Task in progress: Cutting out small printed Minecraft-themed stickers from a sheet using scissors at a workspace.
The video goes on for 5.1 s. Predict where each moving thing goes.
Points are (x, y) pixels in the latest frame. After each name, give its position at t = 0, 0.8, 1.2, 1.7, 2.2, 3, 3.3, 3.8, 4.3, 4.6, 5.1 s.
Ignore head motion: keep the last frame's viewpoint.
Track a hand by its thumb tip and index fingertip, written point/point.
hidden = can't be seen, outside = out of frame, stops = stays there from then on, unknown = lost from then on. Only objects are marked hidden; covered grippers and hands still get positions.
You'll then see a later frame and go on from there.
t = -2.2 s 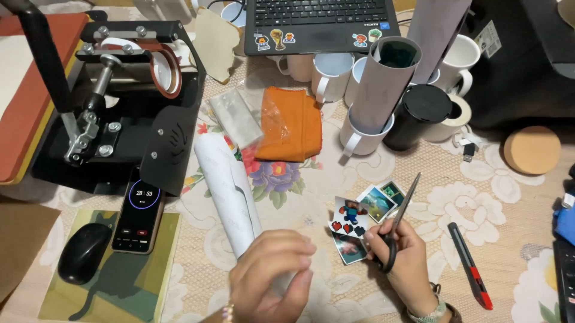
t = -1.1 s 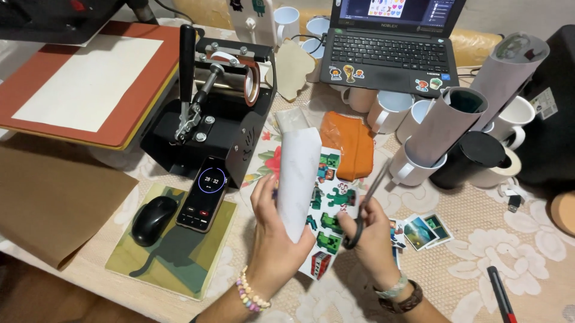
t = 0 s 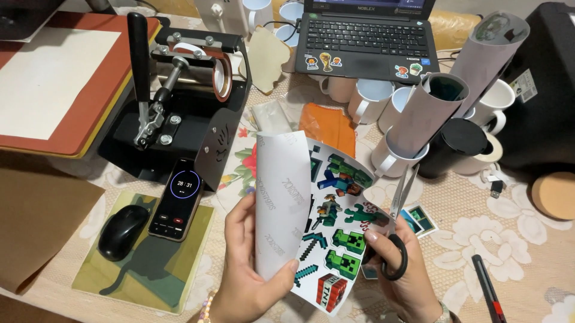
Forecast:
curled Minecraft sticker sheet: (307, 217) (314, 217) (327, 219) (320, 222) (304, 215) (304, 218) (314, 219) (330, 195) (316, 191) (304, 199) (299, 206)
black-handled scissors: (394, 224) (394, 219) (383, 227) (384, 216) (383, 217) (408, 247) (400, 245) (395, 238) (403, 245) (394, 250) (392, 256)
left hand: (295, 265)/(253, 196) (283, 249)/(284, 186) (304, 254)/(276, 207) (306, 249)/(256, 189) (292, 241)/(249, 191) (299, 245)/(250, 198) (296, 256)/(264, 191) (287, 218)/(300, 207) (233, 189)/(240, 190) (207, 170)/(217, 177) (203, 174)/(195, 162)
right hand: (366, 231)/(364, 209) (375, 222)/(375, 217) (350, 242)/(354, 213) (359, 229)/(366, 219) (361, 238)/(367, 217) (365, 262)/(386, 246) (366, 254)/(381, 236) (365, 242)/(383, 228) (372, 252)/(390, 236) (359, 262)/(380, 246) (359, 271)/(379, 251)

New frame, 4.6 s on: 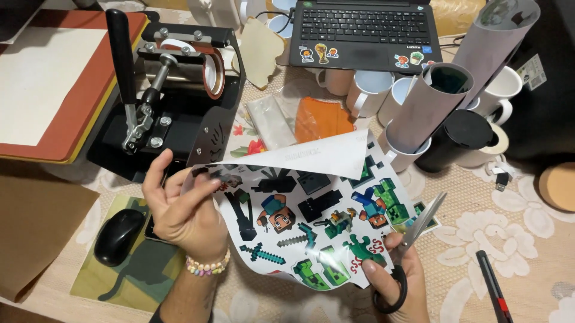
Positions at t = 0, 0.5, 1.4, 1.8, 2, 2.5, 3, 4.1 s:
curled Minecraft sticker sheet: (305, 205) (302, 214) (351, 196) (349, 161) (362, 159) (388, 173) (397, 179) (399, 193)
black-handled scissors: (402, 249) (399, 257) (405, 258) (379, 268) (348, 283) (340, 277) (342, 271) (343, 271)
left hand: (204, 172)/(215, 180) (200, 177)/(191, 165) (296, 229)/(287, 171) (297, 214)/(298, 203) (303, 221)/(306, 199) (315, 233)/(315, 195) (317, 232)/(325, 196) (322, 242)/(332, 208)
right hand: (365, 263)/(386, 245) (365, 272)/(385, 251) (371, 253)/(395, 241) (354, 297)/(359, 277) (327, 311)/(334, 301) (315, 301)/(328, 296) (319, 298)/(333, 292) (321, 291)/(331, 294)

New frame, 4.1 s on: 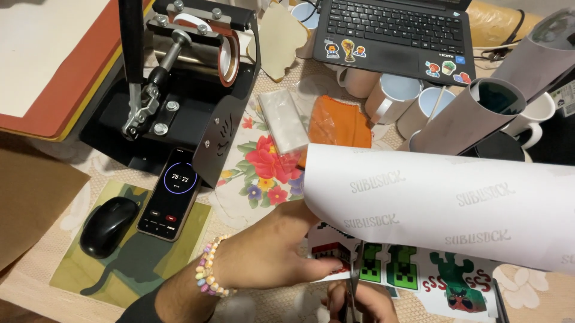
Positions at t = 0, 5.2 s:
curled Minecraft sticker sheet: (431, 220) (339, 92)
black-handled scissors: (351, 292) (339, 279)
left hand: (338, 265)/(351, 226) (300, 177)/(270, 132)
right hand: (326, 312)/(336, 315) (320, 300)/(335, 270)

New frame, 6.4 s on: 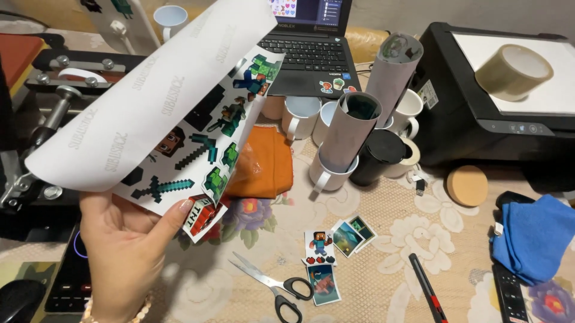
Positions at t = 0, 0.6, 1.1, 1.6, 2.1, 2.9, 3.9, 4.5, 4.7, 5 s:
curled Minecraft sticker sheet: (166, 121) (169, 127) (273, 120) (290, 151) (292, 146) (289, 143) (282, 142) (297, 157) (295, 152) (279, 160)
black-handled scissors: (277, 287) (277, 287) (252, 288) (276, 285) (269, 296) (232, 288) (237, 313) (262, 287) (254, 287) (246, 287)
left hand: (184, 204)/(123, 154) (186, 206)/(125, 160) (215, 216)/(182, 169) (223, 230)/(203, 166) (220, 221)/(217, 196) (223, 222)/(204, 188) (205, 213)/(204, 185) (223, 224)/(216, 196) (224, 225)/(196, 168) (222, 218)/(178, 140)

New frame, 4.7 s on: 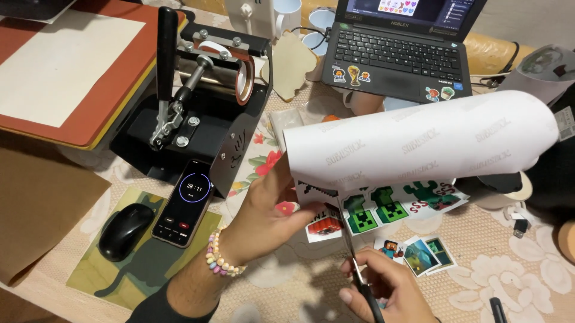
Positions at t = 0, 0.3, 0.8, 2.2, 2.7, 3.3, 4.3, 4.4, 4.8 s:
curled Minecraft sticker sheet: (413, 157) (393, 161) (402, 185) (428, 187) (431, 191) (428, 182) (430, 170) (434, 166) (336, 109)
black-handled scissors: (358, 274) (349, 271) (346, 258) (353, 269) (354, 270) (353, 266) (367, 269) (375, 271) (358, 266)
left hand: (320, 208)/(310, 150) (322, 201)/(298, 121) (334, 216)/(335, 171) (330, 218)/(335, 190) (333, 219)/(336, 189) (333, 217)/(335, 182) (345, 230)/(342, 180) (355, 236)/(351, 191) (333, 205)/(319, 183)
right hand: (340, 292)/(342, 275) (336, 292)/(334, 274) (336, 273)/(331, 266) (333, 273)/(345, 246) (334, 273)/(342, 253) (331, 273)/(334, 260) (342, 269)/(343, 263) (352, 263)/(349, 264) (332, 279)/(347, 273)

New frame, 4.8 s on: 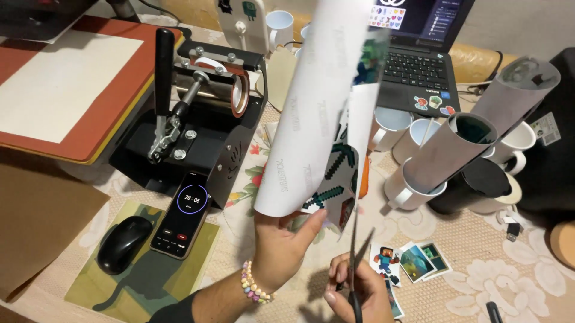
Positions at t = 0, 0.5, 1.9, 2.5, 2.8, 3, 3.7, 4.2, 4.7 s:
curled Minecraft sticker sheet: (323, 121) (344, 147) (311, 258) stops
black-handled scissors: (352, 274) (422, 222) (397, 279) (408, 279) outside outside outside outside outside
left hand: (325, 213)/(310, 192) (327, 229)/(311, 185) (305, 320)/(330, 245) (308, 321)/(363, 265) outside/(361, 262) outside/(354, 263) stops
right hand: (327, 287)/(341, 281) (393, 207)/(413, 206) (372, 282)/(381, 267) (389, 290)/(391, 277) outside outside outside outside outside

